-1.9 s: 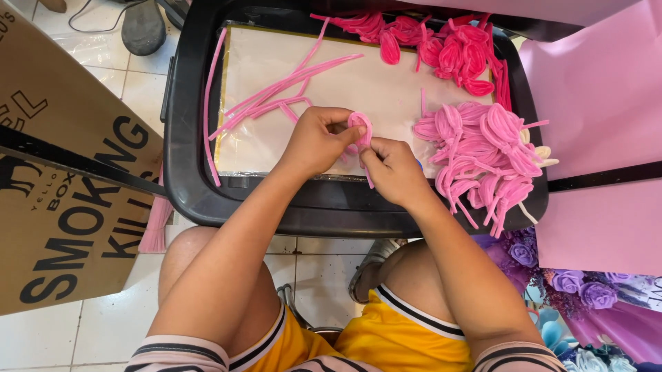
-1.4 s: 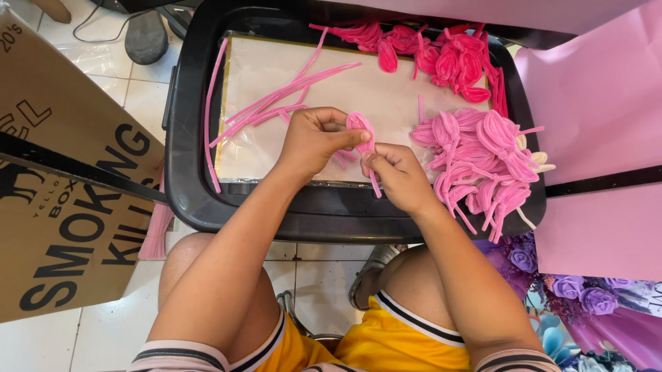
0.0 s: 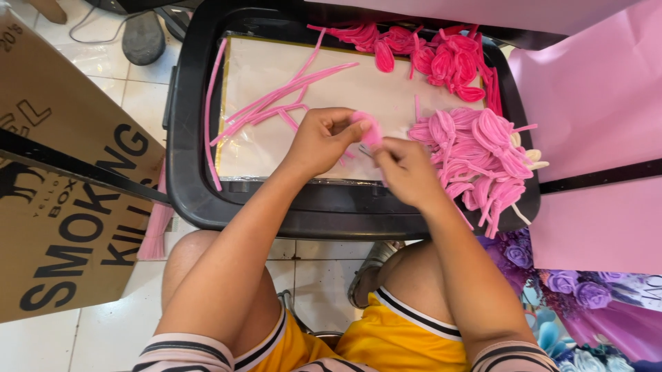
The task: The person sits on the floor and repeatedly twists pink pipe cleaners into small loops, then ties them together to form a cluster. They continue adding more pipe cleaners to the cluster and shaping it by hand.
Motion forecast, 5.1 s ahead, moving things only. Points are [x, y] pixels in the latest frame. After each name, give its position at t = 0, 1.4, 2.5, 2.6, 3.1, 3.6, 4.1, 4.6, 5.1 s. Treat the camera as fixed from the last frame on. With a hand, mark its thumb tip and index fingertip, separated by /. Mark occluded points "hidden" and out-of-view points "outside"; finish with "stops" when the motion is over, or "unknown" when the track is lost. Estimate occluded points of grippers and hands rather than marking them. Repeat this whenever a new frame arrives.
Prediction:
looped pink pipe cleaner petal: [367, 131] [490, 126] stops
long pink pipe cleaner: [290, 88] [290, 88] [290, 88] [290, 88] [290, 88] [290, 88] [300, 82] [295, 56] [351, 125]
short bent pink pipe cleaner: [346, 156] [354, 143] hidden hidden [353, 152] [357, 155] [369, 185] [375, 185] [375, 185]
short bent pink pipe cleaner: [289, 120] [300, 111] [343, 166] [349, 172] [354, 178] [344, 191] stops
long pink pipe cleaner: [276, 96] [276, 96] [276, 96] [276, 96] [276, 96] [276, 96] [276, 96] [283, 84] [272, 89]
left hand: [369, 125]/[373, 119] [286, 116]/[297, 110] [338, 171]/[344, 168] [347, 179]/[353, 176] [318, 141]/[322, 142] [289, 121]/[286, 110] [260, 107]/[255, 94] [239, 88]/[245, 86] [307, 157]/[321, 140]
right hand: [378, 151]/[372, 164] [363, 152]/[362, 150] [357, 173]/[358, 158] [351, 170]/[352, 150] [363, 175]/[360, 163] [368, 161]/[366, 156] [380, 175]/[371, 167] [376, 171]/[370, 166] [368, 158]/[379, 123]

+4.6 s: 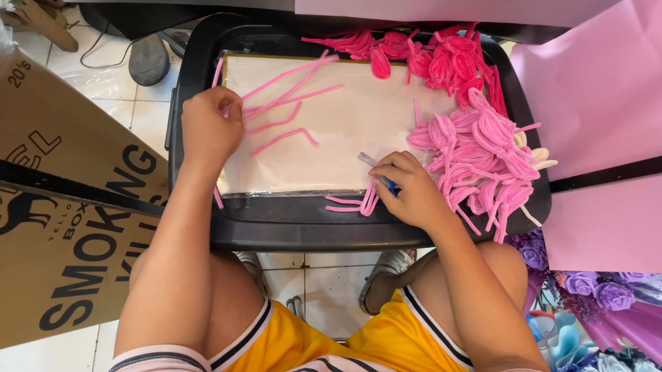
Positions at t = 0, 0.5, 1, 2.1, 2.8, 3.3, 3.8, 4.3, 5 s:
long pink pipe cleaner: [277, 81] [322, 157] [383, 170] [391, 194] [410, 231] [419, 233] [397, 242] [384, 244] [409, 203]
left hand: [235, 106]/[242, 104] [304, 172]/[317, 155] [342, 202]/[371, 201] [375, 187]/[385, 184] [389, 202]/[394, 222] [383, 218]/[393, 216] [378, 194]/[385, 197] [378, 188]/[385, 184] [368, 195]/[361, 212]
right hand: [376, 181]/[369, 176] [365, 169]/[373, 135] [392, 159]/[389, 146] [364, 191]/[374, 208] [393, 168]/[389, 165] [387, 176]/[385, 178] [381, 185]/[377, 184] [376, 185]/[369, 177] [365, 185]/[365, 184]

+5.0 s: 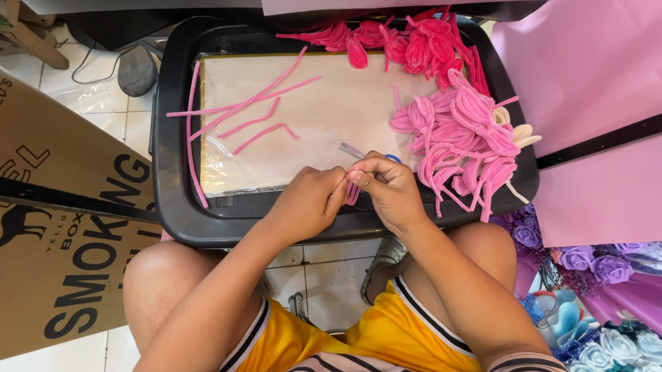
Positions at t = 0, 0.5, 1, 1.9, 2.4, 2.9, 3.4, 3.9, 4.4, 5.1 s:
long pink pipe cleaner: [346, 178] [350, 157] [316, 136] [321, 139] [306, 135] [302, 133] [328, 144] [344, 147] [333, 151] [327, 155]
short bent pink pipe cleaner: [353, 192] [353, 192] [353, 192] [358, 171] [341, 168] [336, 172] [328, 185] [341, 167] [352, 158] [348, 178]
left hand: [345, 183]/[340, 200] [318, 176]/[312, 182] [300, 156]/[300, 178] [324, 153]/[329, 171] [338, 167]/[311, 165] [340, 167]/[307, 162] [352, 175]/[321, 178] [337, 158]/[345, 179] [341, 167]/[345, 192] [339, 157]/[349, 164]
right hand: [340, 173]/[340, 172] [388, 135]/[387, 133] [353, 172]/[354, 151] [367, 159]/[366, 143] [347, 179]/[345, 156] [354, 169]/[354, 158] [345, 182]/[341, 166] [357, 163]/[356, 158] [367, 156]/[371, 147] [358, 163]/[350, 160]

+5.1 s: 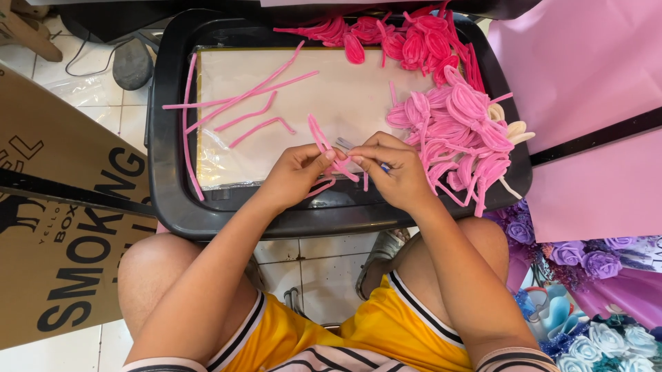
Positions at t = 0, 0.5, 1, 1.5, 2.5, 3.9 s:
long pink pipe cleaner: [324, 147] [323, 146] [314, 142] [311, 144] [322, 161] [327, 149]
short bent pink pipe cleaner: [344, 168] [338, 159] [336, 164] [330, 167] [328, 183] [336, 171]
short bent pink pipe cleaner: [322, 186] [322, 186] [322, 186] [322, 186] [340, 172] [328, 180]
left hand: [335, 149]/[345, 156] [334, 151]/[341, 158] [316, 136]/[326, 142] [303, 131]/[317, 137] [322, 144]/[331, 141] [326, 137]/[333, 134]
right hand: [354, 155]/[346, 151] [343, 164]/[339, 160] [334, 169]/[327, 175] [337, 171]/[325, 183] [355, 160]/[356, 168] [335, 184]/[339, 184]

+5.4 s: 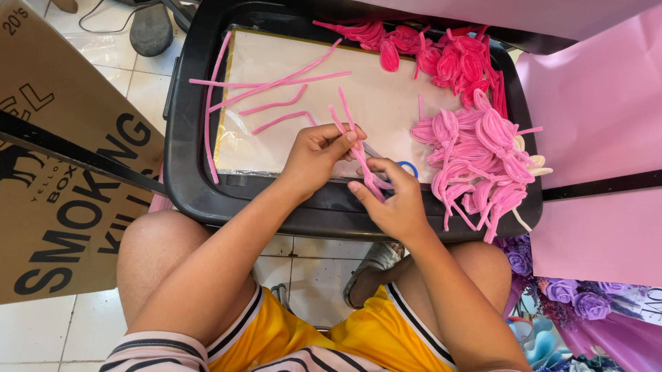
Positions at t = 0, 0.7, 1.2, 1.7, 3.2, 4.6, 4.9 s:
long pink pipe cleaner: [355, 145] [335, 153] [331, 150] [359, 147] [344, 148] [328, 151] [364, 147]
short bent pink pipe cleaner: [365, 169] [345, 169] [342, 173] [364, 166] [354, 167] [342, 170] [370, 172]
short bent pink pipe cleaner: [371, 184] [348, 174] [345, 178] [365, 169] [356, 171] [350, 197] [372, 198]
left hand: [355, 134]/[362, 132] [324, 114]/[327, 136] [313, 106]/[328, 125] [274, 85]/[283, 79] [356, 141]/[351, 138] [294, 76]/[292, 109] [370, 179]/[376, 166]
right hand: [355, 184]/[364, 166] [352, 182]/[355, 196] [352, 182]/[349, 204] [369, 172]/[359, 190] [362, 172]/[353, 198] [345, 174]/[349, 192] [379, 177]/[363, 193]

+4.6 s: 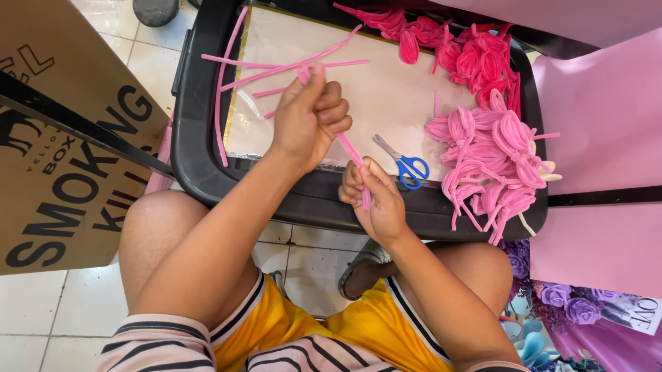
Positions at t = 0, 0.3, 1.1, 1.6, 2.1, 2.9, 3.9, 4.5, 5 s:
long pink pipe cleaner: [345, 143] [382, 142] [371, 137] [371, 139] [375, 136] [377, 159] [388, 146] [380, 139] [370, 137]
short bent pink pipe cleaner: [359, 163] [386, 167] [381, 162] [381, 174] [381, 182] [362, 185] [376, 178] [379, 174] [376, 171]
short bent pink pipe cleaner: [365, 191] [387, 194] [385, 169] [386, 187] [386, 196] [355, 200] [371, 187] [380, 185] [377, 183]
left hand: [319, 63]/[313, 97] [387, 174]/[393, 161] [388, 160]/[390, 158] [385, 157]/[385, 155] [385, 159]/[387, 162] [371, 155]/[381, 162] [373, 178]/[380, 172] [371, 176]/[376, 172] [371, 181]/[367, 176]
right hand: [361, 167]/[363, 186] [394, 173]/[377, 188] [385, 167]/[382, 161] [373, 171]/[379, 160] [381, 165]/[376, 180] [388, 152]/[385, 153] [374, 169]/[375, 173] [380, 168]/[380, 164] [375, 168]/[373, 165]

